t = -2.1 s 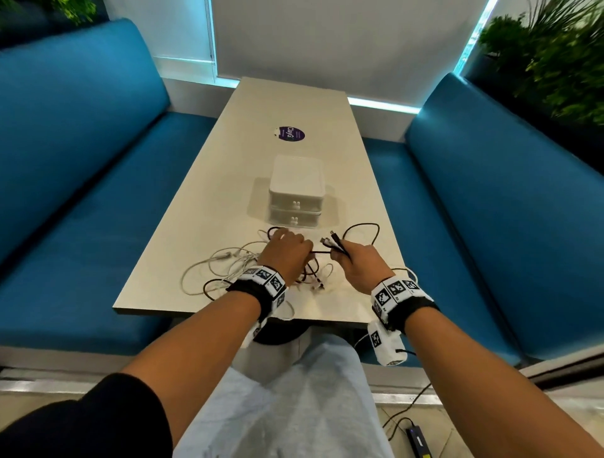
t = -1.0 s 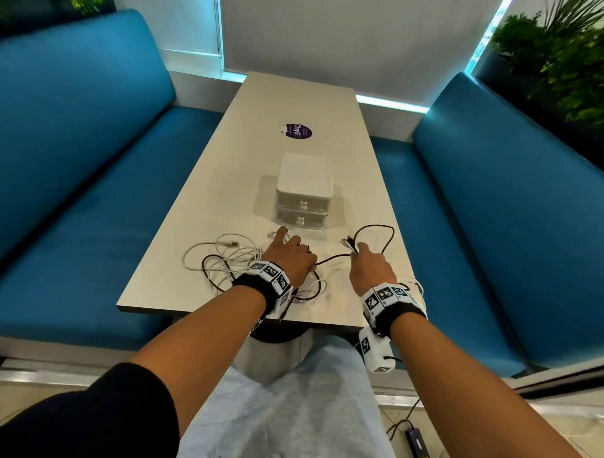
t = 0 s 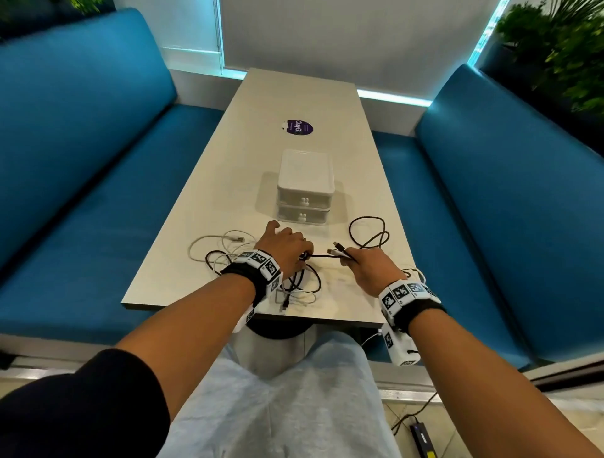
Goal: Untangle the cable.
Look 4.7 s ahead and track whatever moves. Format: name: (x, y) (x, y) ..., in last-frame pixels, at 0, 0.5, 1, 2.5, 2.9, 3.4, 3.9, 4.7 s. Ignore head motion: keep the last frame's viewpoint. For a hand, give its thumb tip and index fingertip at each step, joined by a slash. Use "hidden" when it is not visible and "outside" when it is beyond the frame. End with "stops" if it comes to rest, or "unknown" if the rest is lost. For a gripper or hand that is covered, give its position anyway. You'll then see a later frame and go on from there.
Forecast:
tangle of white and black cables: (243, 255) (286, 269) (277, 275) (235, 253) (232, 253) (234, 254) (239, 249) (240, 248)
bunch of black and white charging cables: (347, 251) (358, 254) (365, 250) (341, 266) (371, 260) (323, 261) (366, 258) (326, 260)
left hand: (303, 261)/(306, 254) (290, 249)/(299, 244) (289, 251)/(302, 239) (307, 272)/(298, 269) (298, 268)/(298, 271) (302, 268)/(303, 268) (308, 262)/(306, 260) (306, 265)/(303, 265)
right hand: (346, 258)/(343, 266) (352, 261)/(349, 266) (363, 258)/(359, 262) (340, 273)/(340, 280) (369, 267)/(371, 273) (323, 274)/(325, 270) (379, 270)/(371, 261) (329, 268)/(326, 271)

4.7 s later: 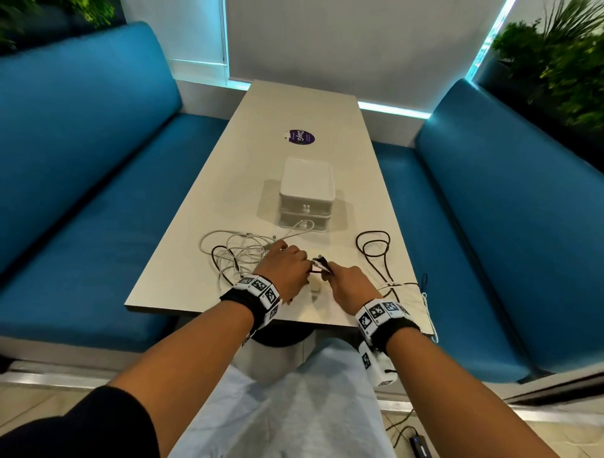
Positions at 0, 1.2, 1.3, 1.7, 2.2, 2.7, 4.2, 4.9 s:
bunch of black and white charging cables: (327, 266) (408, 273) (408, 261) (373, 245) (349, 256) (407, 258) (325, 241) (321, 247)
left hand: (306, 271)/(304, 270) (280, 274)/(293, 260) (281, 276)/(291, 265) (280, 274)/(290, 271) (299, 256)/(304, 258) (296, 255)/(300, 258) (310, 249)/(310, 256) (306, 270)/(308, 277)
right hand: (329, 274)/(326, 277) (417, 290)/(413, 293) (419, 282)/(415, 286) (372, 252)/(371, 257) (352, 282)/(350, 272) (410, 280)/(409, 281) (319, 245)/(316, 257) (312, 253)/(314, 264)

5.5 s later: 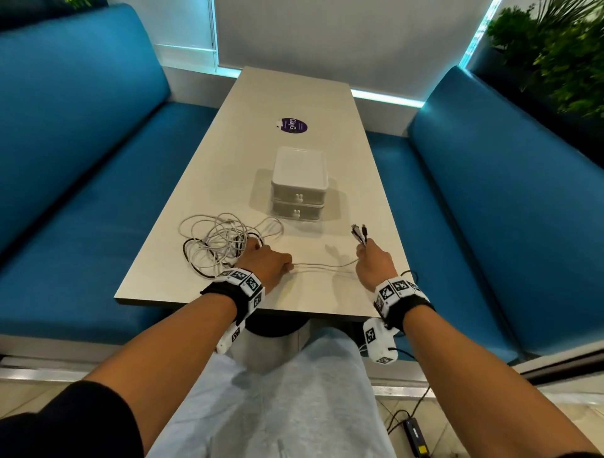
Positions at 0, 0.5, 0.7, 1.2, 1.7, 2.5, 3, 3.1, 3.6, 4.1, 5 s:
tangle of white and black cables: (222, 242) (229, 243) (227, 242) (231, 244) (231, 245) (231, 245) (231, 245) (231, 245) (237, 249) (236, 251) (245, 244)
bunch of black and white charging cables: (361, 238) (301, 243) (319, 258) (330, 240) (311, 257) (331, 236) (311, 256) (315, 260) (369, 251) (305, 258) (352, 251)
right hand: (363, 251)/(360, 255) (300, 254)/(305, 263) (327, 268)/(330, 268) (332, 254)/(333, 253) (314, 269)/(319, 268) (334, 250)/(330, 248) (313, 267)/(318, 264) (326, 269)/(326, 264) (379, 265)/(376, 263) (306, 268)/(307, 269) (362, 262)/(361, 257)

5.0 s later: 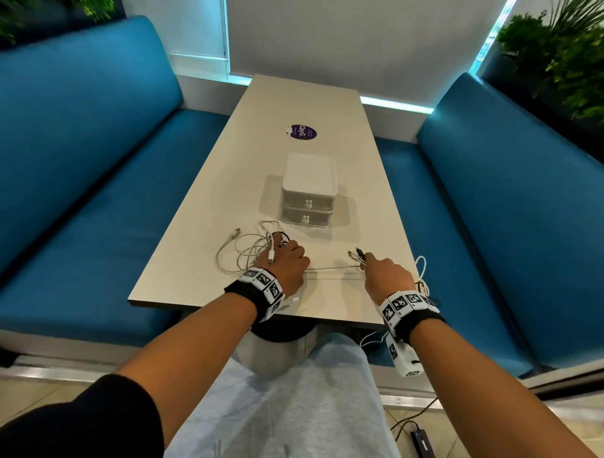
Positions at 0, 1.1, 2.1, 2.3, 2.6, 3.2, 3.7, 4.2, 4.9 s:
tangle of white and black cables: (255, 249) (283, 262) (263, 243) (261, 243) (257, 245) (252, 243) (256, 246) (236, 242) (247, 250)
bunch of black and white charging cables: (361, 258) (384, 252) (378, 257) (377, 257) (381, 257) (389, 242) (333, 260) (405, 263) (361, 258)
left hand: (295, 270)/(297, 266) (299, 268)/(287, 260) (301, 269)/(304, 264) (305, 267)/(311, 255) (312, 265)/(304, 263) (310, 271)/(294, 275) (312, 273)/(298, 275) (274, 260)/(282, 260) (280, 237)/(280, 239)
right hand: (371, 268)/(370, 263) (395, 268)/(392, 263) (387, 270)/(385, 267) (388, 271)/(386, 267) (392, 271)/(389, 269) (395, 256)/(394, 252) (333, 266)/(333, 267) (418, 275)/(411, 275) (363, 265)/(368, 274)

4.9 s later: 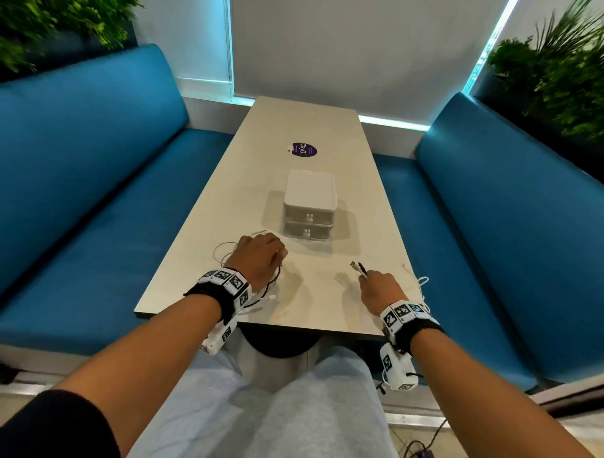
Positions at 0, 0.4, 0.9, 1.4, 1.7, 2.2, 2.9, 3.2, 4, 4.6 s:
tangle of white and black cables: (250, 263) (262, 279) (258, 259) (264, 265) (265, 266) (265, 269) (264, 266) (264, 266) (245, 261) (249, 267)
bunch of black and white charging cables: (361, 270) (344, 263) (344, 264) (349, 271) (352, 267) (350, 270) (372, 252) (335, 256) (384, 269) (338, 265)
left hand: (282, 249)/(282, 252) (273, 253)/(279, 250) (289, 312)/(278, 307) (320, 285)/(313, 290) (327, 287)/(328, 287) (343, 289)/(335, 287) (321, 298)/(311, 296) (319, 298)/(308, 300) (305, 284)/(295, 285) (305, 287)/(305, 289)
right hand: (363, 277)/(368, 286) (351, 280)/(341, 281) (347, 282)/(337, 283) (348, 278)/(349, 287) (347, 269)/(340, 285) (343, 276)/(341, 290) (368, 256)/(364, 274) (328, 260)/(331, 277) (389, 276)/(393, 286) (334, 272)/(332, 279)

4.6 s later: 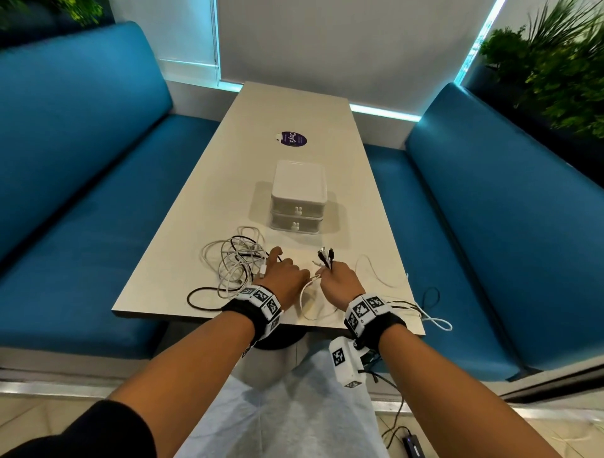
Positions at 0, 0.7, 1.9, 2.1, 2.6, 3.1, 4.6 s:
tangle of white and black cables: (235, 262) (237, 258) (236, 259) (230, 256) (242, 256) (245, 253) (251, 254)
bunch of black and white charging cables: (327, 260) (375, 263) (310, 269) (346, 269) (308, 270) (326, 265) (328, 275)
left hand: (294, 282)/(293, 284) (299, 277)/(292, 280) (300, 278)/(294, 280) (289, 272)/(283, 274) (293, 275)/(292, 279) (293, 270)/(291, 271) (280, 292)/(280, 288)
right hand: (324, 266)/(322, 274) (389, 274)/(386, 275) (315, 277)/(318, 274) (360, 277)/(357, 272) (309, 278)/(311, 275) (332, 271)/(334, 267) (326, 280)/(333, 285)

